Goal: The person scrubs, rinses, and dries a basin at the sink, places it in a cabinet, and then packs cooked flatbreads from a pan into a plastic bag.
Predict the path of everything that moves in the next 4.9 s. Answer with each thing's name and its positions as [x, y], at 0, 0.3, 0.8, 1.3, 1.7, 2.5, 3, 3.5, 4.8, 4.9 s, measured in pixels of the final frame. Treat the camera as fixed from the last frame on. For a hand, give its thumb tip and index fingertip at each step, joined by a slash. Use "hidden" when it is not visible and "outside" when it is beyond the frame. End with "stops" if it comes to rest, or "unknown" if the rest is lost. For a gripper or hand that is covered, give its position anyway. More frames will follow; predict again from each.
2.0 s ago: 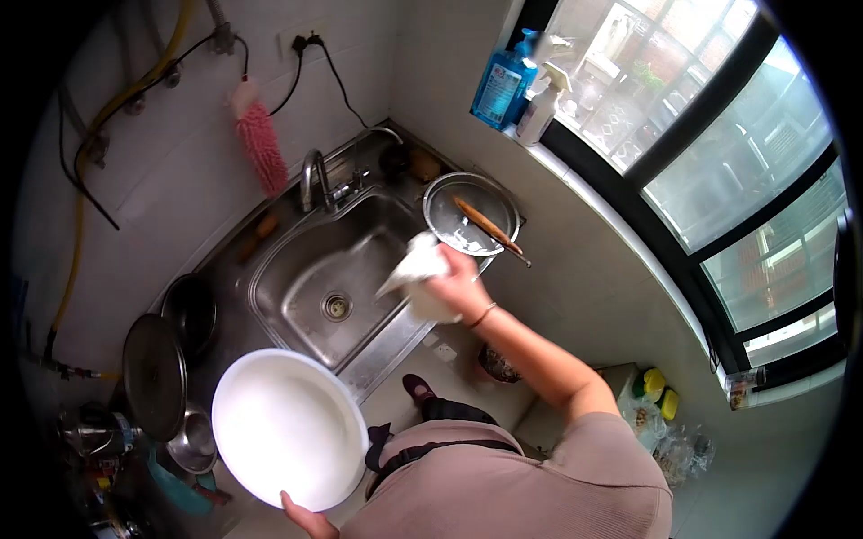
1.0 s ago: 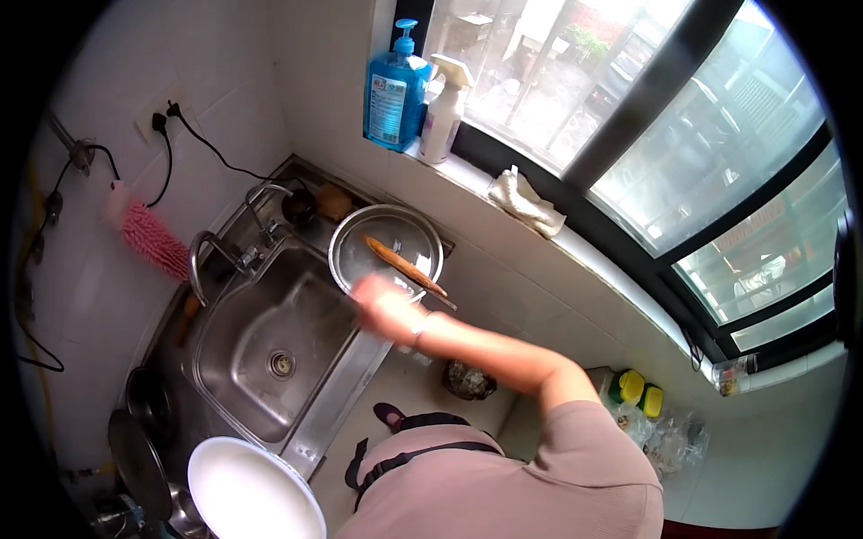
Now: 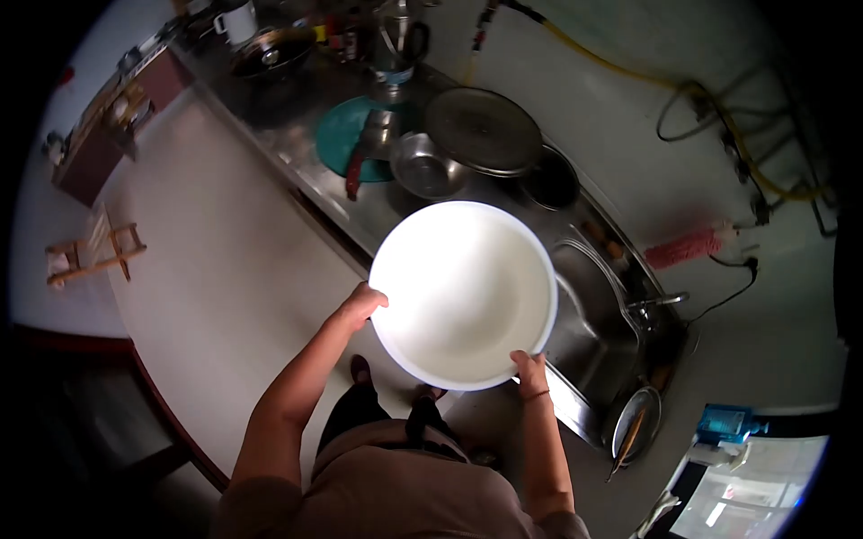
white basin: [462, 295] [386, 280] [219, 210] [132, 206] [128, 155] [126, 111] [139, 94] [150, 100] [150, 116] [149, 115]
left hand: [387, 302]/[392, 293] [306, 304]/[316, 293] [184, 260]/[191, 255] [117, 255]/[122, 253] [107, 190]/[112, 190] [109, 131]/[112, 133] [123, 106]/[127, 108] [136, 110]/[139, 112] [140, 123]/[142, 121] [138, 121]/[140, 121]
right hand: [514, 354]/[512, 343] [456, 349]/[462, 332] [255, 212]/[260, 207] [147, 172]/[152, 175] [141, 133]/[146, 136] [135, 95]/[138, 98] [145, 86]/[147, 90] [149, 95]/[152, 98] [152, 117]/[155, 117] [151, 116]/[154, 117]

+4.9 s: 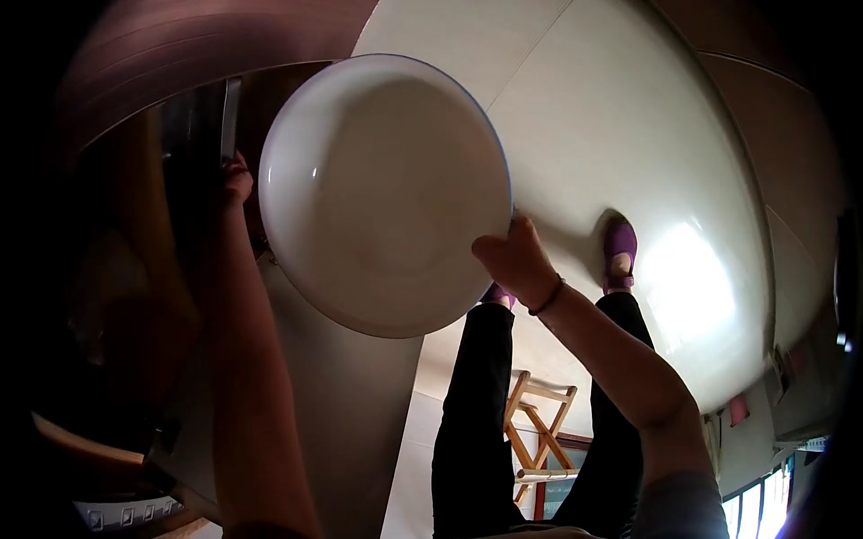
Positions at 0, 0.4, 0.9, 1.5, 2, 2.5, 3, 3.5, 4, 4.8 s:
white basin: [386, 195] [336, 195] [272, 178] [242, 150] [252, 132] hidden hidden hidden hidden hidden
dark baking tray: [200, 132] [194, 144] [185, 159] [198, 170] [220, 158] [226, 173] [226, 173] [226, 173] [226, 173] hidden
maroon cabinet door with gray inside: [337, 424] [337, 424] [337, 424] [337, 424] [337, 424] [337, 424] [337, 424] [302, 408] [298, 393] [232, 299]
left hand: [216, 168]/[222, 157] [194, 187]/[202, 168] [175, 208]/[179, 187] [188, 200]/[188, 180] [213, 167]/[217, 156] [296, 236]/[332, 229] [476, 524]/[489, 510] outside/[307, 533] outside outside
right hand: [483, 241]/[476, 207] [427, 229]/[434, 181] [345, 192]/[352, 158] [268, 149]/[275, 118] [357, 172]/[349, 159] [603, 260]/[592, 245] [701, 497]/[700, 493] [749, 503]/[748, 500] [666, 468]/[660, 458] unknown

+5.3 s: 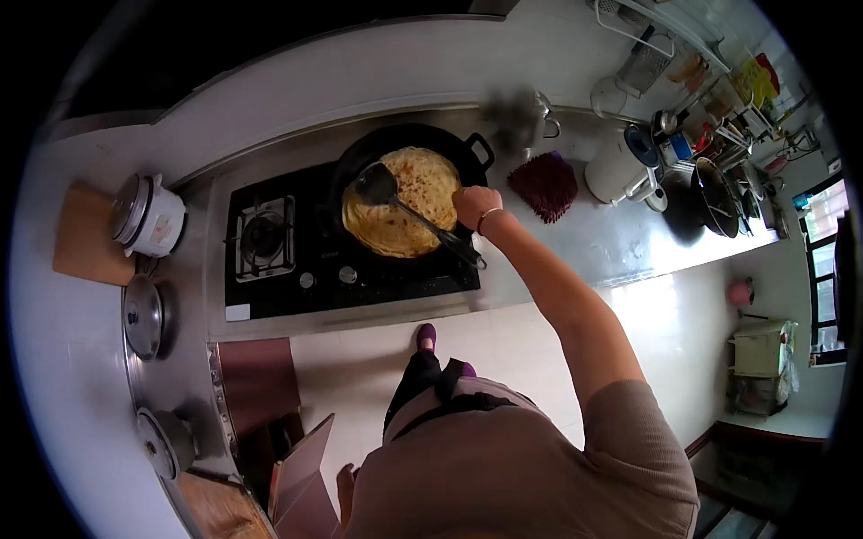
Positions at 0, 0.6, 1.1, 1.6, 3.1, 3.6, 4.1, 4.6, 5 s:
left hand: [347, 465]/[352, 463] [319, 403]/[323, 402] [320, 385]/[326, 384] [357, 328]/[359, 331] [621, 301]/[618, 303] [679, 306]/[678, 308] [715, 317]/[716, 319] [755, 319]/[751, 318] [754, 339]/[753, 340]
right hand: [464, 206]/[465, 207] [446, 202]/[448, 202] [444, 204]/[445, 204] [494, 210]/[505, 213] [712, 388]/[711, 391] [731, 395]/[729, 397] [763, 374]/[760, 374] [755, 404]/[753, 403] [762, 409]/[761, 409]

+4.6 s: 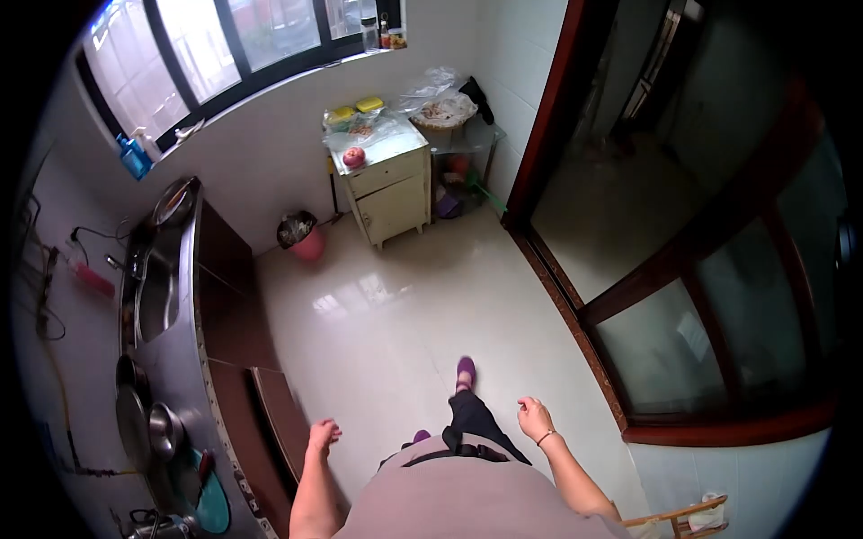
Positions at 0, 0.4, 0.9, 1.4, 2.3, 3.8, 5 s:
left hand: [333, 424]/[334, 419] [372, 401]/[374, 404] [368, 307]/[370, 309] [402, 204]/[399, 208] [420, 217]/[417, 220] [465, 212]/[463, 216] [575, 186]/[570, 191]
right hand: [522, 408]/[519, 401] [525, 295]/[522, 290] [527, 238]/[525, 235] [539, 236]/[538, 236] [561, 293]/[560, 296] [590, 238]/[588, 237] [601, 150]/[598, 152]

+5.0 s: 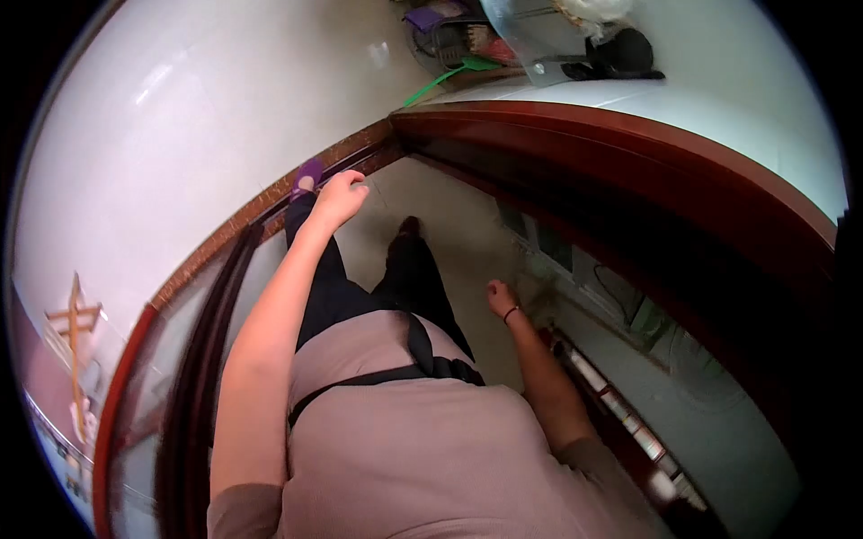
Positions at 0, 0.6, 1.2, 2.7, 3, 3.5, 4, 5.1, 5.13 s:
metal-framed glass cupboard door: [512, 220] [512, 220] [506, 215] [490, 242] [490, 242] [488, 235] [503, 216] hidden hidden
clear plastic bag: hidden hidden hidden [503, 212] [461, 226] [385, 227] [358, 225] [176, 148] [165, 144]
left hand: [362, 189]/[358, 180] [405, 259]/[402, 252] [398, 248]/[395, 242] [415, 229]/[413, 228] [426, 231]/[423, 229] [382, 233]/[373, 221] [354, 240]/[338, 229] [151, 204]/[147, 206] [138, 205]/[135, 207]
right hand: [489, 290]/[488, 283] [512, 227]/[514, 213] [500, 220]/[504, 211] [509, 220]/[513, 219] [471, 233]/[472, 230] [492, 239]/[487, 243] [506, 208]/[505, 211] [236, 116]/[235, 104] [227, 108]/[226, 98]

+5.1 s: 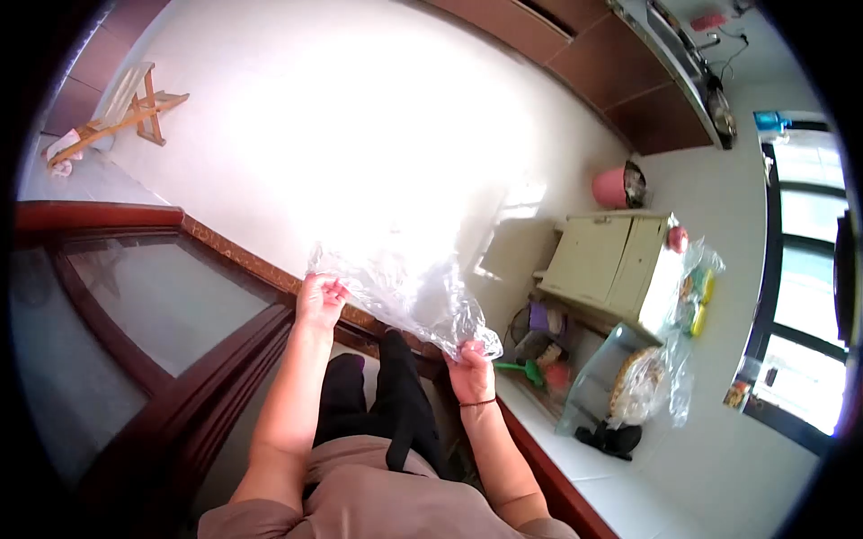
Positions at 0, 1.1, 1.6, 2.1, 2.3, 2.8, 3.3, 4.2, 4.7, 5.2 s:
clear plastic bag: [405, 296] outside hidden hidden hidden hidden hidden hidden hidden hidden
left hand: [331, 276]/[324, 267] outside unknown
right hand: [462, 352]/[469, 347] outside unknown

